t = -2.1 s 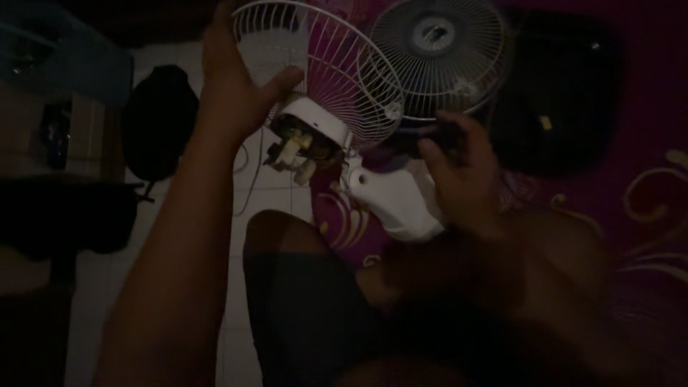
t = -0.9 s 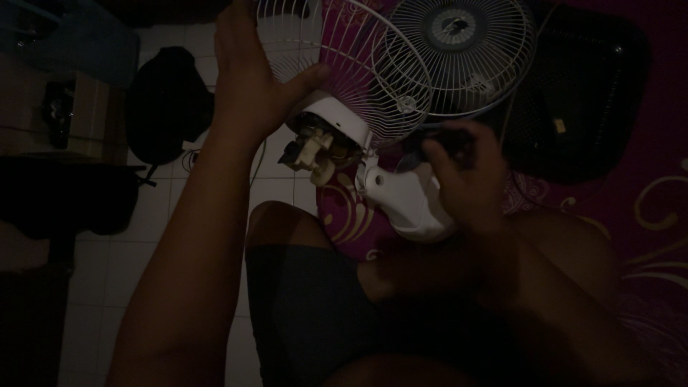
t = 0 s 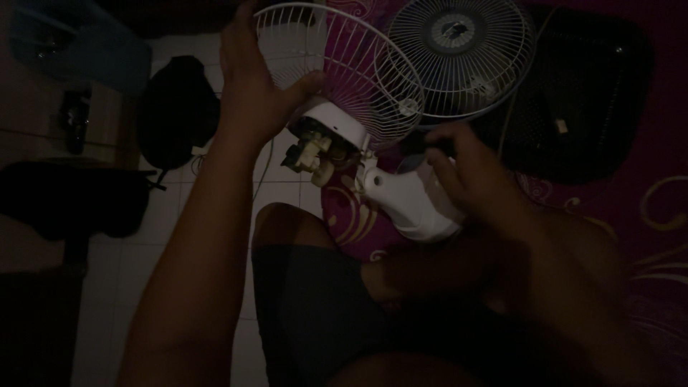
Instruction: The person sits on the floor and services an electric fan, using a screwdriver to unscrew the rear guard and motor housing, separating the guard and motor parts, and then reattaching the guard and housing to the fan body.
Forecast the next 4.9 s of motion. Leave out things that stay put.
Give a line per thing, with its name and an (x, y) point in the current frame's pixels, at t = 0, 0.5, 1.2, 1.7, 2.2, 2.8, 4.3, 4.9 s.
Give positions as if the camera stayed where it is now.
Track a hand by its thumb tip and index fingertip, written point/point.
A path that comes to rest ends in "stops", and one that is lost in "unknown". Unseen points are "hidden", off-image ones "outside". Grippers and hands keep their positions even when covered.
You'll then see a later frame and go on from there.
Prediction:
left hand: (326, 86)/(252, 6) (334, 87)/(262, 3) (338, 87)/outside (343, 85)/outside (340, 86)/(253, 3) (335, 84)/(252, 3) (326, 87)/(246, 7) (331, 90)/(251, 9)
right hand: (434, 155)/(437, 135) (433, 147)/(441, 129) (433, 164)/(436, 143) (434, 171)/(441, 152) (434, 161)/(432, 134) (445, 155)/(445, 132) (427, 140)/(436, 135) (432, 141)/(453, 141)

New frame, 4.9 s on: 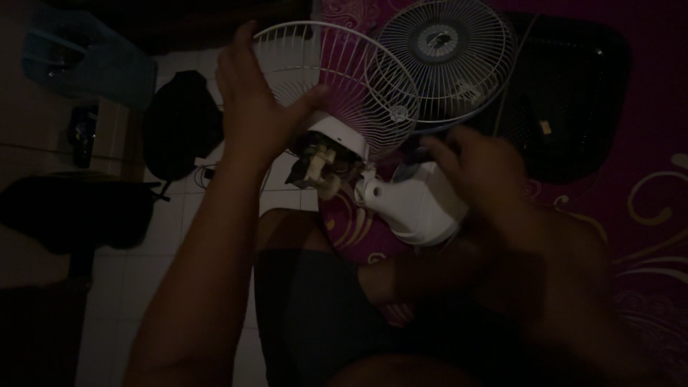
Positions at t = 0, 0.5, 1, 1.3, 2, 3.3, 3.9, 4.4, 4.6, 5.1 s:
white electric fan with rear guard: (338, 143) (342, 143) (346, 140) (348, 143) (379, 138) stops
dark-handled screwdriver: (432, 148) (433, 155) (435, 158) (442, 161) (468, 156) (480, 155) (475, 159) (464, 174) (473, 165) (471, 166)
left hand: (326, 99)/(248, 25) (332, 96)/(253, 27) (338, 94)/(261, 21) (340, 94)/(260, 23) (393, 79)/(305, 4) (390, 74)/(303, 6) (393, 76)/(303, 9) stops
right hand: (424, 145)/(445, 144) (435, 158)/(448, 148) (433, 159)/(450, 151) (439, 173)/(447, 153) (464, 171)/(467, 154) (477, 166)/(480, 147) (470, 168)/(470, 151) (472, 175)/(469, 176) (476, 170)/(471, 167) (467, 171)/(471, 171)

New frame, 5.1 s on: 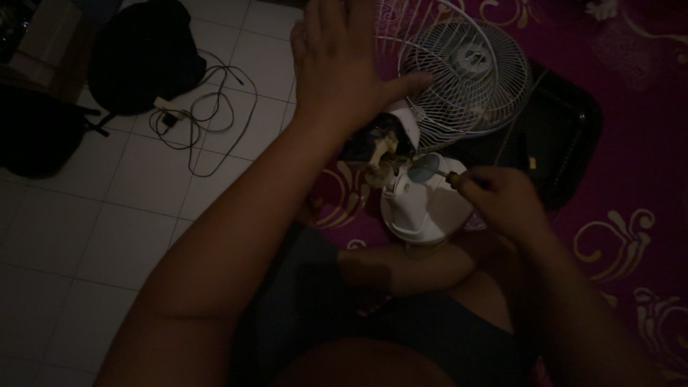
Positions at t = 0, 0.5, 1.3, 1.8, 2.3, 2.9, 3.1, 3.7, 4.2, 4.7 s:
dark-handled screwdriver: (458, 180) (457, 177) (451, 166) (441, 181) (428, 166) (439, 162) (454, 171) (453, 172) (451, 168) (453, 162)
left hand: (423, 80)/outside (421, 81)/outside (411, 75)/outside (419, 83)/outside (418, 83)/outside (420, 79)/outside (416, 77)/outside (415, 78)/outside (411, 80)/outside (387, 73)/outside
right hand: (456, 183)/(455, 184) (456, 183)/(456, 180) (452, 178)/(460, 166) (440, 189)/(448, 167) (414, 172)/(417, 155) (434, 173)/(437, 160) (449, 182)/(452, 163) (446, 183)/(447, 167) (446, 184)/(450, 171) (451, 178)/(457, 169)

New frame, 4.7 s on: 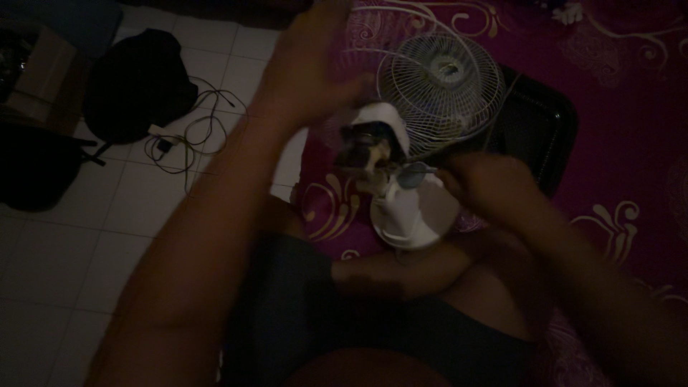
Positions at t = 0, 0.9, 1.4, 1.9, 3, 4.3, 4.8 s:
white electric fan with rear guard: (378, 132) (348, 125) (342, 128) (351, 128) (405, 124) (394, 132) (386, 135)
dark-handled screwdriver: (441, 166) (419, 157) (407, 149) (414, 153) (429, 167) (412, 176) (403, 176)
left hand: (369, 86)/outside (325, 77)/(338, 97) (310, 92)/(329, 119) (320, 91)/(336, 113) (354, 142)/(345, 122) (306, 228)/(295, 219) (283, 206)/(275, 196)
right hand: (440, 181)/(445, 172) (432, 168)/(428, 160) (422, 165)/(412, 153) (417, 168)/(422, 146) (409, 174)/(425, 153) (381, 184)/(412, 165) (376, 185)/(408, 161)

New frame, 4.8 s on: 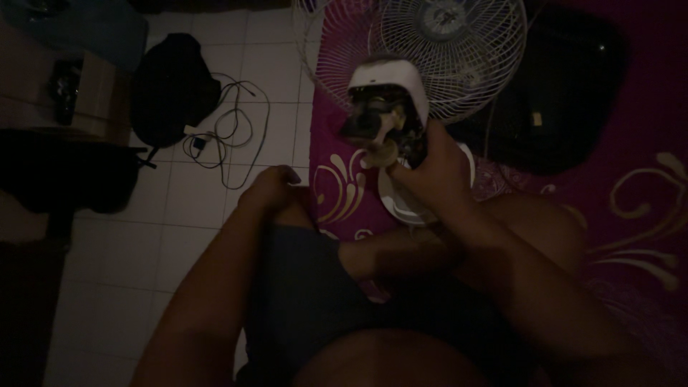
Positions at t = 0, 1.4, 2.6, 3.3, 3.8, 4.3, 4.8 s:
white electric fan with rear guard: (390, 105) (463, 86) (457, 105) hidden hidden (408, 160) (345, 125)
dark-handled screwdriver: (414, 148) hidden hidden hidden hidden hidden (401, 155)
small screw: hidden hidden hidden hidden hidden (269, 94) (320, 127)
left hand: (304, 190)/(296, 181) (250, 182)/(255, 170) (292, 196)/(292, 195) (326, 206)/(325, 210) (337, 215)/(336, 220) (265, 105)/(260, 96) (320, 134)/(315, 121)
right hand: (385, 161)/(419, 130) (442, 148)/(474, 106) (310, 270)/(312, 225) (369, 257)/(392, 233) (400, 252)/(425, 231) (400, 194)/(429, 168) (386, 151)/(396, 131)

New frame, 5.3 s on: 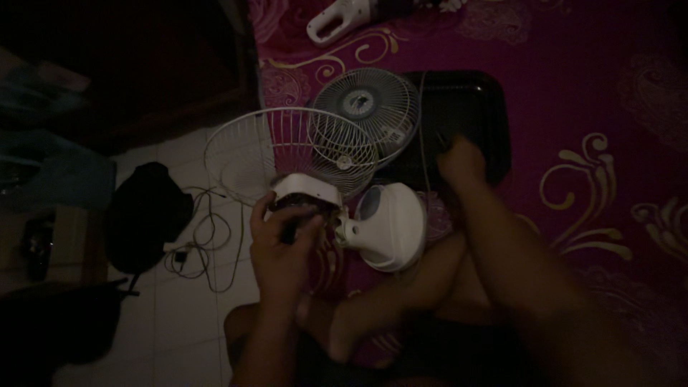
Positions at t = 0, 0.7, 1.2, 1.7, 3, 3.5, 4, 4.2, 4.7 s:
white electric fan with rear guard: (310, 202) (310, 203) (311, 212) (305, 214) (312, 190) (317, 187) (317, 181) (340, 164) (366, 129)
small black brush with yellow label: (459, 149) (459, 149) (464, 150) (466, 150) (418, 187) (384, 209) (371, 185) (370, 108) (362, 70)
small screw: (317, 215) (324, 219) (457, 153) hidden hidden hidden hidden hidden hidden
left hand: (318, 221)/(306, 211) (321, 231)/(315, 220) (306, 233)/(280, 218) (304, 222)/(260, 210) (317, 197)/(277, 192) (321, 192)/(277, 186) (325, 185)/(283, 187) (358, 167)/(313, 163) (405, 127)/(354, 113)
right hand: (441, 155)/(452, 147) (336, 236)/(323, 215) (457, 153)/(463, 141) (455, 153)/(478, 137) (412, 212)/(421, 182) (389, 221)/(387, 195) (383, 191)/(366, 167) (385, 133)/(374, 123) (398, 72)/(373, 76)

